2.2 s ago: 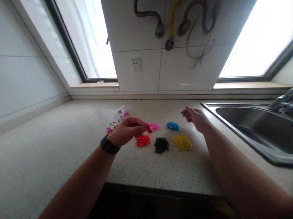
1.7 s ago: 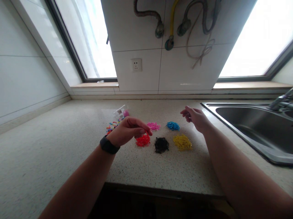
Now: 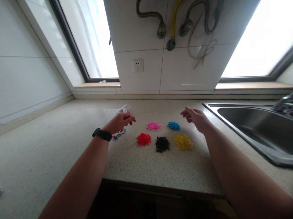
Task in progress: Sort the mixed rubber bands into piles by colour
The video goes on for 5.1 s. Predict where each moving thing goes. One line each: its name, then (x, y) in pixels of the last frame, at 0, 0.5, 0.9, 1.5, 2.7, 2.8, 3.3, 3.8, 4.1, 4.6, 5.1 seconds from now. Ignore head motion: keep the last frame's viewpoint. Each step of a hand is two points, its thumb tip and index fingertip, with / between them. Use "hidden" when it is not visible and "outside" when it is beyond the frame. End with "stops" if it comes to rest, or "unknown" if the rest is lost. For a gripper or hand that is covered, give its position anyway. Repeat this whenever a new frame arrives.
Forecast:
blue rubber band: hidden hidden hidden hidden (166, 114) (172, 112) (172, 115) (171, 120) (171, 122) (170, 121) (179, 123)
left hand: (134, 119)/(135, 122) (124, 108)/(127, 113) (120, 106)/(123, 111) (118, 105)/(121, 111) (122, 107)/(125, 113) (122, 107)/(125, 113) (124, 109)/(126, 114) (125, 109)/(128, 115) (126, 109)/(128, 115) (126, 110)/(129, 116) (128, 111)/(130, 117)
right hand: (184, 107)/(182, 114) (183, 107)/(181, 114) (171, 109)/(169, 116) (129, 128)/(126, 129) (167, 115)/(168, 115) (173, 114)/(174, 113) (176, 117)/(176, 116) (173, 123)/(175, 121) (174, 125)/(177, 122) (174, 122)/(176, 120) (180, 123)/(182, 122)

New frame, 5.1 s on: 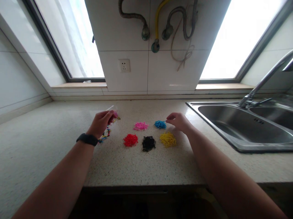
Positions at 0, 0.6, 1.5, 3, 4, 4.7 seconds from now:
blue rubber band: hidden hidden hidden (131, 117) (146, 122) hidden
left hand: (114, 112)/(116, 118) (108, 109)/(112, 115) (107, 121)/(106, 124) (129, 119)/(128, 118) (144, 124)/(143, 123) (162, 128)/(161, 128)
right hand: (166, 121)/(167, 120) (168, 116)/(168, 118) (165, 119)/(164, 122) (163, 120)/(163, 122) (166, 119)/(165, 121) (168, 118)/(167, 120)

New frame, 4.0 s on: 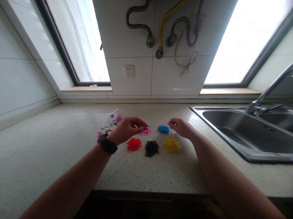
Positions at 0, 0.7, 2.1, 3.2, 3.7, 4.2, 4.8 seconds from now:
left hand: (148, 129)/(147, 128) (166, 133)/(165, 133) (112, 114)/(115, 118) (112, 114)/(115, 118) (112, 116)/(114, 120) (109, 131)/(108, 131) (115, 121)/(114, 125)

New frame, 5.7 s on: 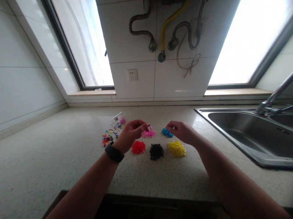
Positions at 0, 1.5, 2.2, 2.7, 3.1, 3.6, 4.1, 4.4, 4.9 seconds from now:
black rubber band: (148, 125) (153, 128) (153, 129) (151, 128) (153, 130) (145, 127) hidden hidden hidden
left hand: (147, 125)/(147, 128) (152, 131)/(151, 129) (151, 133)/(151, 130) (150, 131)/(149, 129) (153, 135)/(151, 132) (144, 132)/(141, 128) (156, 145)/(156, 144) (155, 150)/(154, 149) (152, 146)/(151, 148)
right hand: (168, 128)/(167, 130) (162, 128)/(160, 133) (164, 126)/(161, 132) (154, 130)/(156, 132) (155, 131)/(157, 132) (158, 128)/(159, 131) (160, 128)/(161, 131) (161, 128)/(161, 130) (162, 130)/(161, 132)

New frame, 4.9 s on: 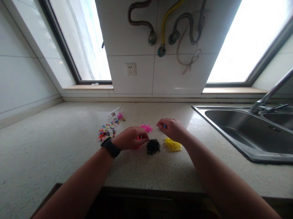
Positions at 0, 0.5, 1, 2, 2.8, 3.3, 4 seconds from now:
left hand: (148, 141)/(147, 142) (115, 117)/(116, 117) (111, 124)/(110, 125) (133, 120)/(133, 121) (133, 122)/(132, 123) (166, 143)/(165, 143) (143, 128)/(143, 130)
right hand: (159, 125)/(158, 127) (164, 123)/(163, 125) (164, 123)/(163, 125) (163, 124)/(163, 126) (165, 121)/(164, 123) (168, 119)/(166, 121) (168, 119)/(166, 121)

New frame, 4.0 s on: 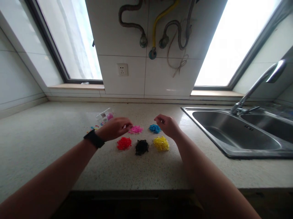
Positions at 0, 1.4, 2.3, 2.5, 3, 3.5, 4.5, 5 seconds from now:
black rubber band: hidden hidden (125, 115) (145, 114) (153, 118) (152, 118) (148, 118) (148, 120)
left hand: (132, 129)/(132, 130) (95, 112)/(98, 116) (98, 113)/(101, 117) (99, 114)/(102, 117) (99, 114)/(102, 118) (101, 114)/(103, 118) (106, 117)/(107, 120) (107, 117)/(107, 120)

